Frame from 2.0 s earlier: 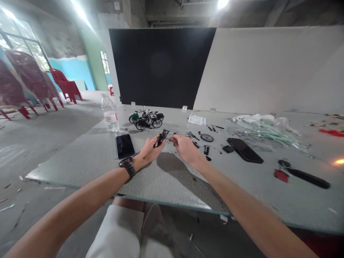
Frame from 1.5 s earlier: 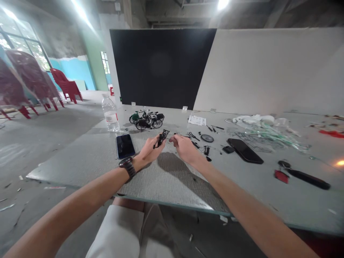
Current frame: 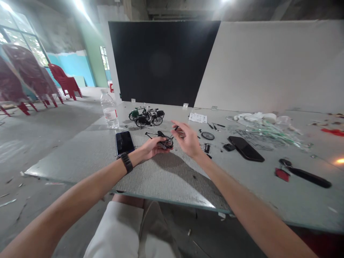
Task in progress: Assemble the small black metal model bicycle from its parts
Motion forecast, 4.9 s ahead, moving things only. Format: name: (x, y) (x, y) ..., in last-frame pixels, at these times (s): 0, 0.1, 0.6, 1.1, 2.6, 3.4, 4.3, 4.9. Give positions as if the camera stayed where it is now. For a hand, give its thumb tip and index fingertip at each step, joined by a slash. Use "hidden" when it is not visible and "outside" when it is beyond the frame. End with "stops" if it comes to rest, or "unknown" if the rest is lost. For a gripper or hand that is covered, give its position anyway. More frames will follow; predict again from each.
right hand: (172, 130)/(170, 121) (172, 130)/(169, 122) (171, 131)/(170, 127) (171, 130)/(172, 128) (174, 129)/(171, 123) (175, 128)/(172, 123) (175, 129)/(172, 128) (175, 135)/(174, 136)

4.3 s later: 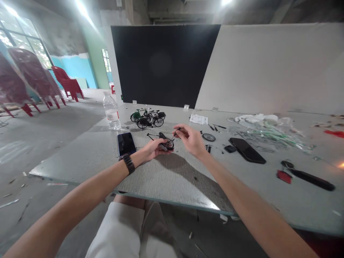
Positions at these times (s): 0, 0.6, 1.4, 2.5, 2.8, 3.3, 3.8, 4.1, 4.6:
partly assembled black model bicycle: (164, 142) (161, 137) stops
small screwdriver: (176, 133) (175, 137) (172, 137) stops
left hand: (167, 140)/(170, 142) (167, 137)/(166, 142) (165, 137)/(165, 136) (163, 136)/(161, 144) stops
right hand: (176, 131)/(173, 129) (176, 136)/(175, 138) (172, 134)/(171, 141) (174, 141)/(171, 141) (170, 136)/(169, 143) (173, 141)/(172, 143) (172, 139)/(172, 143) (172, 142)/(173, 140) (171, 141)/(172, 143)

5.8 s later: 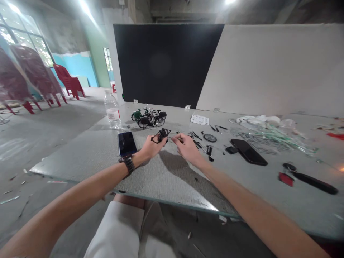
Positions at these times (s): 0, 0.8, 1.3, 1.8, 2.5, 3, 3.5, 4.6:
left hand: (166, 138)/(164, 145) (166, 138)/(162, 144) (167, 138)/(162, 144) (167, 140)/(167, 140) (166, 141)/(169, 127) (166, 138)/(162, 144) stops

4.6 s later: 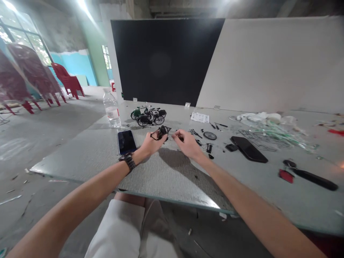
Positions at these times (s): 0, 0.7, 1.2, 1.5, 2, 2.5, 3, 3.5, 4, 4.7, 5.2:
small screwdriver: (175, 136) (179, 134) (182, 134) (181, 135) (178, 136) (177, 136) (177, 134) (174, 136) (179, 137) (177, 138) (188, 128)
left hand: (167, 135)/(163, 140) (164, 133)/(171, 141) (162, 128)/(167, 137) (162, 132)/(166, 138) (160, 129)/(164, 136) (165, 132)/(162, 135) (165, 132)/(162, 134) (164, 133)/(162, 132) (169, 139)/(164, 129) (168, 136)/(170, 136) (165, 135)/(163, 134)
right hand: (171, 133)/(174, 139) (174, 131)/(175, 135) (177, 131)/(181, 137) (175, 133)/(177, 137) (173, 135)/(176, 138) (171, 137)/(174, 139) (177, 133)/(176, 137) (177, 138)/(175, 138) (170, 139)/(171, 137) (170, 139)/(172, 136) (185, 128)/(183, 130)

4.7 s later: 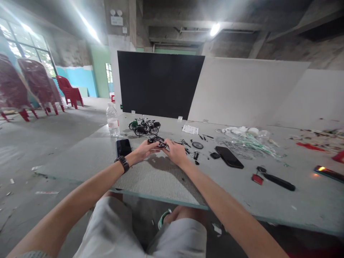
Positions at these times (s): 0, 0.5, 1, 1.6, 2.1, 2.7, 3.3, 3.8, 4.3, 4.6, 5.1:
small screwdriver: (168, 145) (176, 138) (186, 143) hidden hidden hidden hidden hidden hidden hidden hidden
left hand: (160, 143)/(162, 144) (157, 143)/(156, 142) (157, 142)/(155, 142) (157, 143)/(155, 143) (157, 143)/(156, 143) (156, 144)/(155, 144) (156, 144)/(155, 141) (156, 142)/(154, 141) (157, 137)/(158, 139) (158, 139)/(158, 137) (159, 142)/(154, 140)
right hand: (162, 147)/(164, 144) (174, 138)/(173, 139) (185, 142)/(182, 143) (172, 148)/(168, 149) (173, 147)/(169, 148) (169, 145)/(168, 146) (162, 146)/(162, 147) (159, 147)/(158, 148) (161, 145)/(161, 147) stops

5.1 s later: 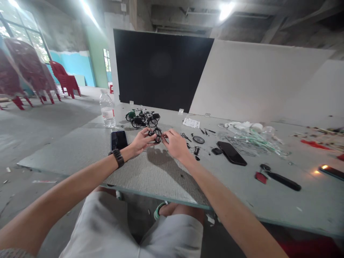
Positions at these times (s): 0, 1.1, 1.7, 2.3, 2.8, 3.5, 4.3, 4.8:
left hand: (157, 134)/(152, 133) (157, 136)/(154, 131) (158, 135)/(154, 131) (158, 135)/(153, 133) (161, 141)/(158, 135) (158, 138)/(155, 133) stops
right hand: (163, 138)/(161, 137) (164, 138)/(161, 140) (164, 139)/(162, 142) (162, 140)/(161, 142) (163, 144)/(162, 144) (176, 152)/(176, 152) (173, 141)/(171, 143) (171, 146)/(167, 148)

